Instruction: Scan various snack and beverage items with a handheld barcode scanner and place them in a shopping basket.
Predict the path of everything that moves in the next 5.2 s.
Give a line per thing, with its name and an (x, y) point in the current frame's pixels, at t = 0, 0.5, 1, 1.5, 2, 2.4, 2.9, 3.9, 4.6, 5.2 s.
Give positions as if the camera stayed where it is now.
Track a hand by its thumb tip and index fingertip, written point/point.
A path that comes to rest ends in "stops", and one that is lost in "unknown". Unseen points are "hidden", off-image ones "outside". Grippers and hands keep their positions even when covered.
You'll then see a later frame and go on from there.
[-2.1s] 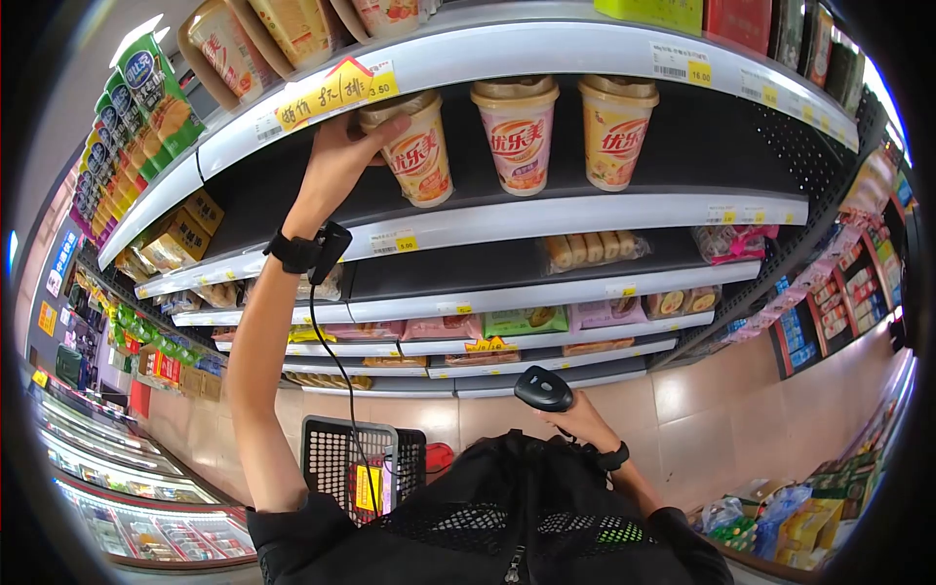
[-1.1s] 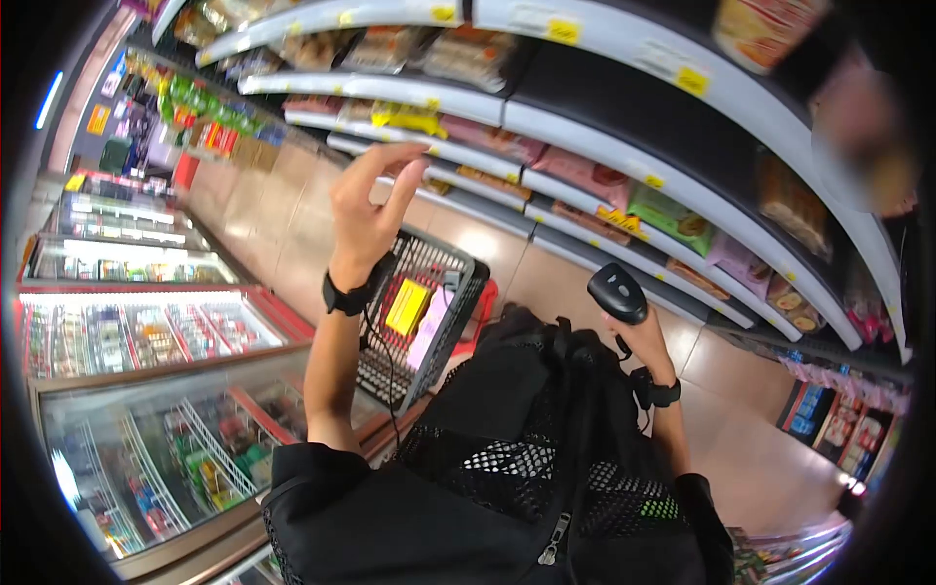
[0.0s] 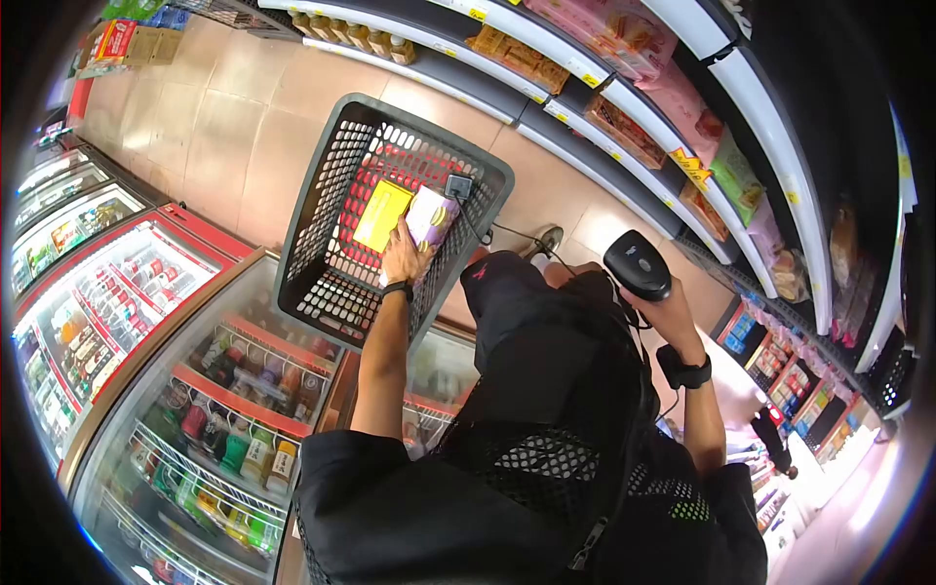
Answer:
black handheld barcode scanner: (638, 265) (565, 260) (541, 394) (736, 408) (746, 379) (753, 388) (763, 390) (765, 375) (763, 375) (762, 366)
purple milk tea multipack: (430, 222) (340, 278) (341, 296) (511, 299) (784, 401) (851, 454) (887, 376) (890, 360) stops
left hand: (430, 251)/(397, 216) (327, 289)/(312, 263) (268, 321)/(303, 244) (469, 309)/(489, 233) (768, 455)/(795, 385) (847, 457)/(856, 479) unknown
right hand: (623, 295)/(629, 277) (567, 300)/(564, 247) (568, 426)/(548, 388) (710, 428)/(760, 399) (733, 399)/(739, 379) (743, 403)/(751, 385) (752, 404)/(757, 390) (755, 390)/(762, 374) (754, 389)/(762, 371) (752, 384)/(758, 365)

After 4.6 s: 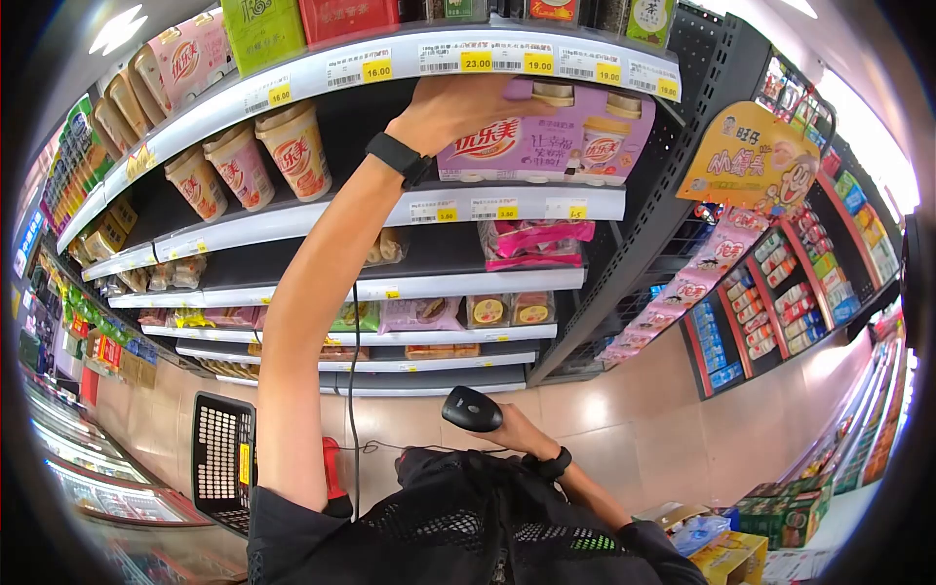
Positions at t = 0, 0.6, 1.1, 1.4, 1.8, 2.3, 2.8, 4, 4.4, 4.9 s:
black handheld barcode scanner: (472, 409) (457, 404) (453, 408) (453, 412) (442, 412) (413, 409) (385, 414) (384, 423) (395, 428) (428, 469)
cream and orange milk tea cup: (196, 184) (196, 184) (196, 184) (196, 184) (196, 184) (196, 184) (196, 184) (229, 170) (219, 177) (219, 177)
pink-purple milk tea cup: (240, 168) (240, 168) (240, 168) (240, 168) (240, 168) (248, 167) (279, 156) stops
yellow milk tea cup: (295, 151) (295, 151) (304, 150) (356, 137) (364, 139) stops
left hand: (547, 113)/(532, 56) (437, 156)/(420, 118) (328, 175)/(286, 160) (380, 169)/(337, 150) (277, 182)/(243, 178) (260, 194)/(249, 176) (286, 195)/(273, 172) (241, 203)/(235, 190) (211, 217)/(190, 193) (197, 456)/(201, 463)
right hand: (471, 432)/(472, 408) (457, 430)/(458, 408) (454, 431)/(454, 412) (454, 436)/(454, 419) (444, 435)/(447, 422) (408, 432)/(414, 418) (377, 436)/(385, 422) (378, 444)/(386, 432) (389, 448)/(396, 441) (425, 485)/(431, 484)

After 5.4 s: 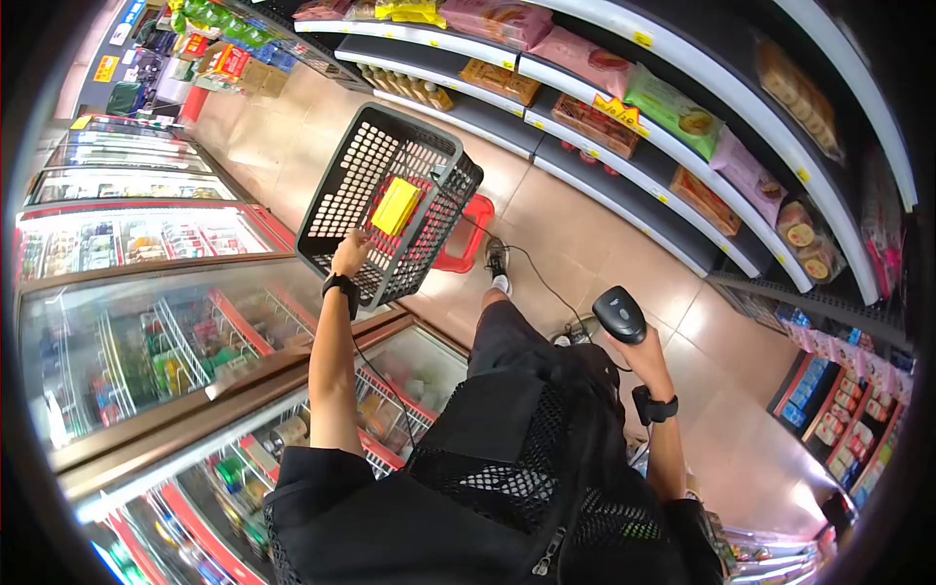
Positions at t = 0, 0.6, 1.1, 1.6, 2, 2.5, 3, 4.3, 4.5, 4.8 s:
black handheld barcode scanner: (619, 314) (488, 233) (407, 169) (475, 129) (582, 131) (622, 116) (622, 110) (617, 139) (608, 148) (609, 166)
flat yellow cake box: (395, 205) (399, 199) (370, 194) (384, 130) outside outside hidden outside outside outside
left hand: (370, 240)/(362, 236) (406, 217)/(384, 189) (366, 203)/(367, 182) (353, 124)/(388, 126) outside unknown
right hand: (607, 336)/(616, 326) (479, 251)/(491, 231) (401, 192)/(411, 170) (461, 156)/(475, 135) (558, 158)/(572, 142) (596, 135)/(608, 129) (597, 129)/(610, 120) (591, 160)/(605, 151) (589, 170)/(603, 158) (593, 188)/(605, 183)

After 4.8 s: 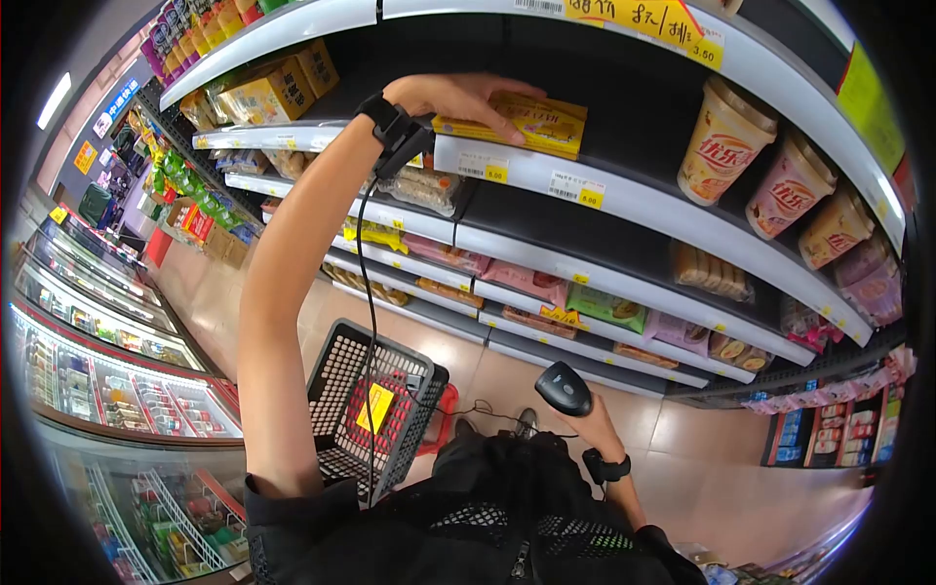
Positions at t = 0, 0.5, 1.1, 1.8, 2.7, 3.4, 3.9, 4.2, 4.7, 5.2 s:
black handheld barcode scanner: (563, 389) (560, 402) (547, 414) (436, 448) (394, 395) (528, 379) (550, 376) (572, 373) (591, 365) (594, 365)
flat yellow cake box: (516, 121) (526, 122) hidden hidden (531, 139) stops
flat yellow cake box: (376, 407) (376, 407) (376, 407) (377, 403) (353, 400) (393, 253) (495, 110) (517, 104) (522, 102) (542, 113)
right hand: (553, 410)/(561, 400) (550, 424)/(558, 412) (534, 434)/(544, 421) (441, 460)/(440, 443) (395, 417)/(399, 394) (518, 409)/(530, 383) (545, 403)/(554, 379) (563, 396)/(572, 381) (580, 388)/(589, 376) (584, 387)/(592, 374)

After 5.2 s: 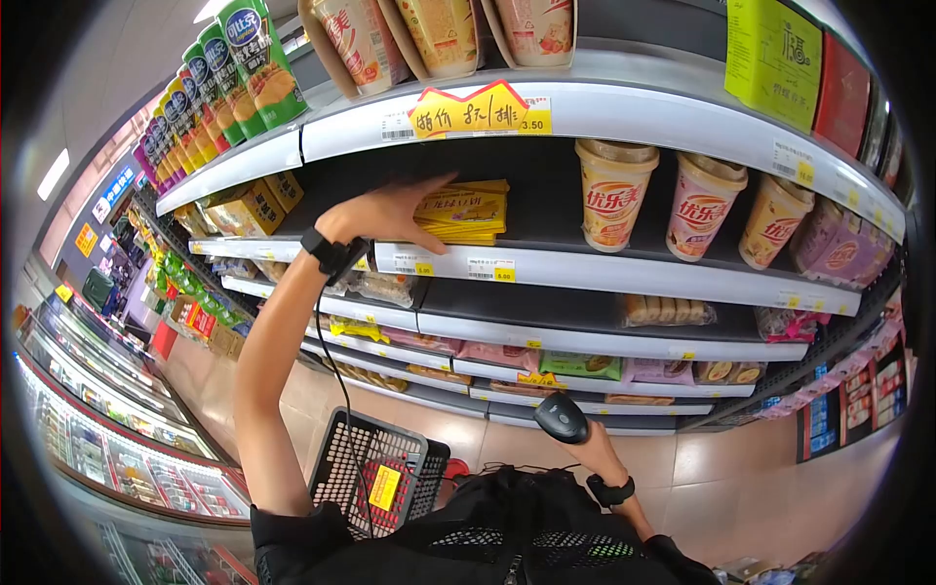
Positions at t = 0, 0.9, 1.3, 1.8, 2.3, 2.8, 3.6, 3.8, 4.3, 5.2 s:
black handheld barcode scanner: (562, 418) (570, 425) (571, 433) (560, 440) (567, 445) (565, 450) (524, 461) (503, 473) (467, 488) (394, 483)
left hand: (439, 249)/(446, 176) (420, 250)/(442, 183) (422, 253)/(444, 183) (421, 250)/(444, 185) (420, 248)/(446, 184) (425, 253)/(442, 174) (404, 517)/(399, 516) (393, 512)/(390, 514) (385, 507)/(371, 494) (361, 498)/(365, 503)
right hand: (554, 440)/(562, 427) (566, 446)/(572, 436) (568, 452)/(574, 440) (554, 460)/(560, 444) (562, 465)/(568, 447) (559, 469)/(566, 453) (527, 479)/(527, 459) (508, 490)/(505, 470) (475, 499)/(467, 478) (398, 497)/(399, 481)

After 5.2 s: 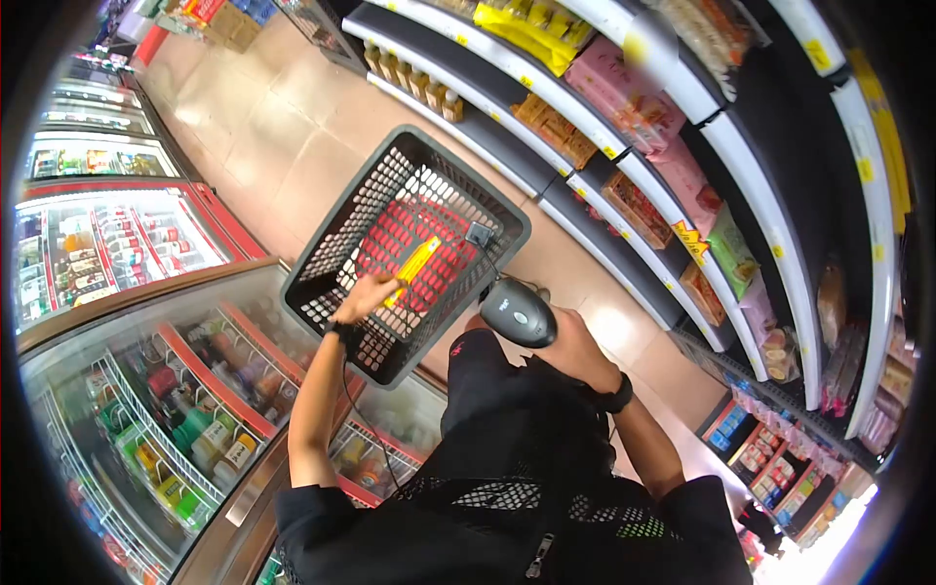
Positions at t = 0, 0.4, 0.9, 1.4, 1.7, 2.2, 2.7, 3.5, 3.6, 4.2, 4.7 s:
black handheld barcode scanner: (518, 313) (548, 305) (697, 378) (722, 390) (726, 387) (729, 369) (734, 339) (720, 336) (714, 334) (709, 344) (679, 357)
flat yellow cake box: (411, 271) (463, 290) (607, 316) (858, 312) hidden hidden hidden hidden hidden hidden hidden
left hand: (401, 284)/(394, 284) (447, 314)/(443, 290) (555, 330)/(568, 298) (894, 340)/(849, 304) unknown
right hand: (523, 343)/(524, 310) (541, 345)/(548, 317) (678, 408)/(685, 388) (705, 415)/(715, 391) (712, 407)/(722, 381) (714, 390)/(719, 367) (717, 357)/(721, 340) (703, 355)/(709, 338) (699, 353)/(703, 333) (699, 358)/(703, 342) (666, 373)/(669, 361)

